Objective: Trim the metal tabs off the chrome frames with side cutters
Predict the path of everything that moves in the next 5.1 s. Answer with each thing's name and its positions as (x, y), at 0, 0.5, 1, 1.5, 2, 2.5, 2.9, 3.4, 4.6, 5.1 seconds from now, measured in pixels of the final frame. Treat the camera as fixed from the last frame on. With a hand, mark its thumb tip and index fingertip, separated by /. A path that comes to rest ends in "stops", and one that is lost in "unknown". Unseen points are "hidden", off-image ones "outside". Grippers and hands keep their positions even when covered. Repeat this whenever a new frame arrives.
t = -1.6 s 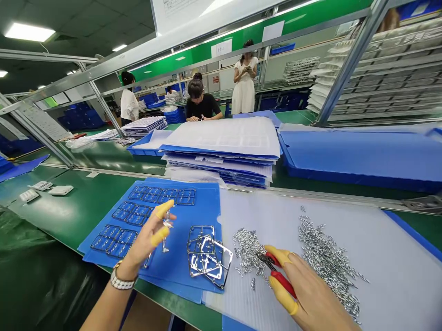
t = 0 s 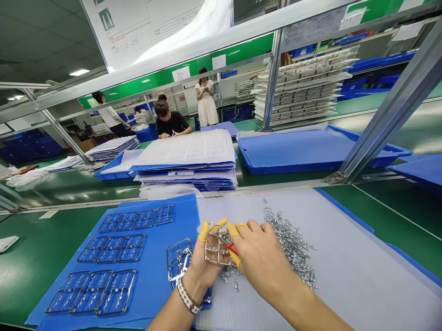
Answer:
red-handled side cutters: (231, 247) (228, 245) (228, 244) (242, 247) (241, 251) (244, 255) (239, 267) (247, 241) (220, 250) (218, 248)
chrome frame: (218, 246) (219, 245) (220, 246) (220, 247) (223, 249) (221, 248) (221, 248) (225, 240) (206, 236) (208, 238)
left hand: (209, 221)/(227, 219) (210, 223)/(227, 222) (212, 222)/(230, 225) (210, 224)/(231, 225) (211, 224)/(232, 228) (210, 224)/(232, 227) (209, 223)/(230, 225) (224, 242)/(220, 220) (192, 219)/(208, 213) (200, 223)/(210, 215)
right hand: (236, 242)/(232, 235) (233, 239)/(231, 236) (237, 242)/(232, 238) (248, 244)/(244, 239) (249, 247)/(244, 243) (251, 250)/(245, 243) (245, 262)/(241, 256) (237, 244)/(237, 242) (219, 254)/(216, 241) (217, 249)/(218, 234)

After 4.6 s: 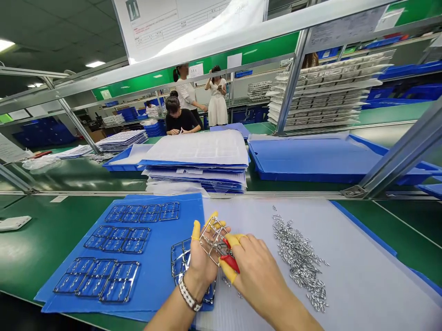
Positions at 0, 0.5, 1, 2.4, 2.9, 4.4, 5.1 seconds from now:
red-handled side cutters: (227, 255) (224, 252) (225, 253) (248, 257) (244, 257) (237, 269) (275, 269)
chrome frame: (215, 239) (215, 240) (216, 240) (220, 247) (220, 248) (219, 245) (238, 266)
left hand: (199, 220)/(216, 214) (208, 224)/(218, 217) (209, 225)/(219, 218) (213, 227)/(226, 222) (213, 228)/(226, 224) (212, 229)/(223, 223) (246, 255)/(255, 245)
right hand: (226, 258)/(224, 245) (223, 253)/(225, 238) (224, 252)/(226, 240) (249, 257)/(252, 249) (246, 256)/(248, 250) (239, 267)/(240, 259) (278, 269)/(275, 255)

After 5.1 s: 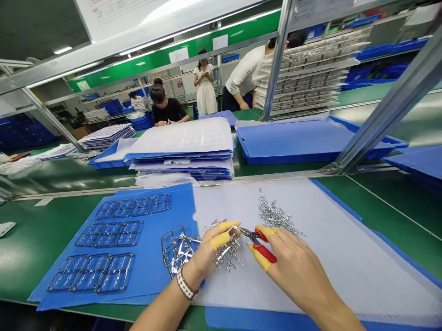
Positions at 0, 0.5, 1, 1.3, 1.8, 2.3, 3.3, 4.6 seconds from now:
red-handled side cutters: (259, 244) (252, 242) (246, 241) (262, 238) (230, 244) (221, 240) (226, 231) (236, 234)
chrome frame: (227, 246) (186, 250) (176, 244) (176, 244) hidden hidden hidden hidden
chrome frame: (129, 234) (129, 234) (131, 235) (123, 216) (209, 221) (212, 224) (217, 230) (221, 232)
left hand: (232, 234)/(241, 225) (184, 252)/(179, 224) (132, 246)/(141, 220) (116, 210)/(122, 192) (198, 203)/(219, 202) (202, 207)/(220, 207) (210, 210)/(226, 214) (212, 211)/(234, 222)

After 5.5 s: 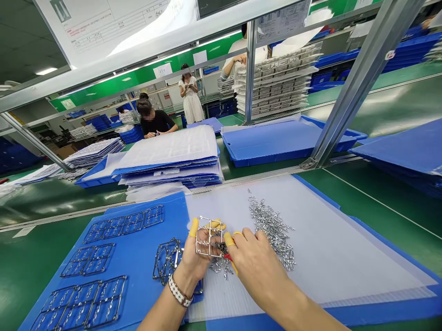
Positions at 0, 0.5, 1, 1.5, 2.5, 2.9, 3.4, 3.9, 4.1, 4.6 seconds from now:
red-handled side cutters: (226, 252) (230, 224) (196, 266) (200, 263) (214, 244) (221, 235) (221, 235) (229, 239) (228, 244) (225, 244)
left hand: (199, 218)/(221, 222) (233, 259)/(210, 216) (187, 221)/(193, 209) (191, 223)/(209, 213) (190, 219)/(205, 212) (190, 220)/(207, 215) (191, 220)/(208, 215) (186, 219)/(205, 214) (186, 220)/(205, 214) (186, 224)/(203, 215)
right hand: (237, 250)/(231, 245) (221, 227)/(221, 223) (205, 256)/(191, 249) (206, 260)/(191, 253) (219, 245)/(216, 237) (224, 236)/(225, 230) (223, 236)/(224, 231) (230, 239)/(231, 235) (231, 245)/(231, 239) (228, 245)/(229, 239)

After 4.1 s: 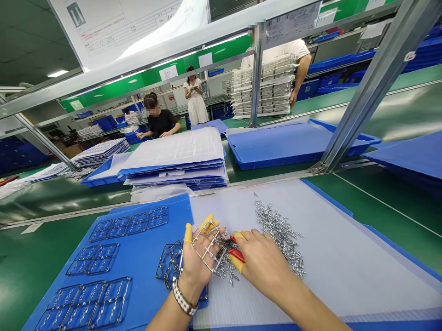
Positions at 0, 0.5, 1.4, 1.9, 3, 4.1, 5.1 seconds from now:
red-handled side cutters: (234, 249) (231, 250) (226, 262) (224, 262) (248, 247) (222, 248) (238, 226)
chrome frame: (209, 246) (210, 246) (206, 244) (205, 244) (179, 265) hidden hidden
chrome frame: (157, 217) (157, 217) (157, 217) (157, 217) (150, 223) (208, 236) (219, 239)
left hand: (191, 223)/(211, 218) (192, 227)/(209, 218) (185, 225)/(204, 217) (186, 226)/(204, 217) (170, 230)/(168, 209) (195, 219)/(209, 210) (205, 227)/(217, 215)
right hand: (237, 251)/(237, 245) (234, 250)/(235, 244) (231, 263)/(228, 255) (230, 262)/(227, 255) (246, 252)/(239, 232) (224, 247)/(219, 233) (234, 228)/(230, 225)

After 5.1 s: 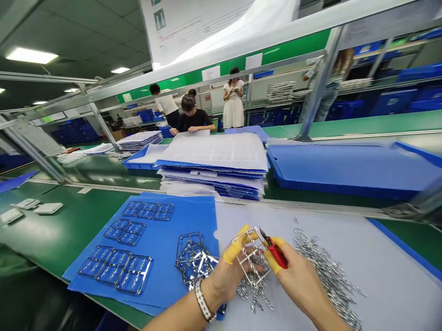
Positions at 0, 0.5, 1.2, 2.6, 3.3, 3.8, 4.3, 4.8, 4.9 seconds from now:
red-handled side cutters: (274, 249) (259, 256) (247, 260) (260, 258) (258, 255) (262, 260) (263, 280) (253, 276) (253, 276)
chrome frame: (251, 257) (235, 255) (238, 251) (246, 258) (245, 257) (244, 258) (241, 253) stops
left hand: (237, 238)/(251, 229) (216, 222)/(239, 223) (227, 228)/(245, 228) (232, 233)/(251, 234) (231, 234)/(248, 234) (230, 231)/(249, 234) (223, 227)/(243, 229) stops
right hand: (267, 250)/(262, 244) (257, 255)/(259, 240) (251, 262)/(249, 250) (267, 260)/(266, 253) (262, 257)/(263, 251) (266, 261)/(266, 253) (267, 283)/(266, 273) (255, 276)/(257, 271) (255, 275)/(256, 269)

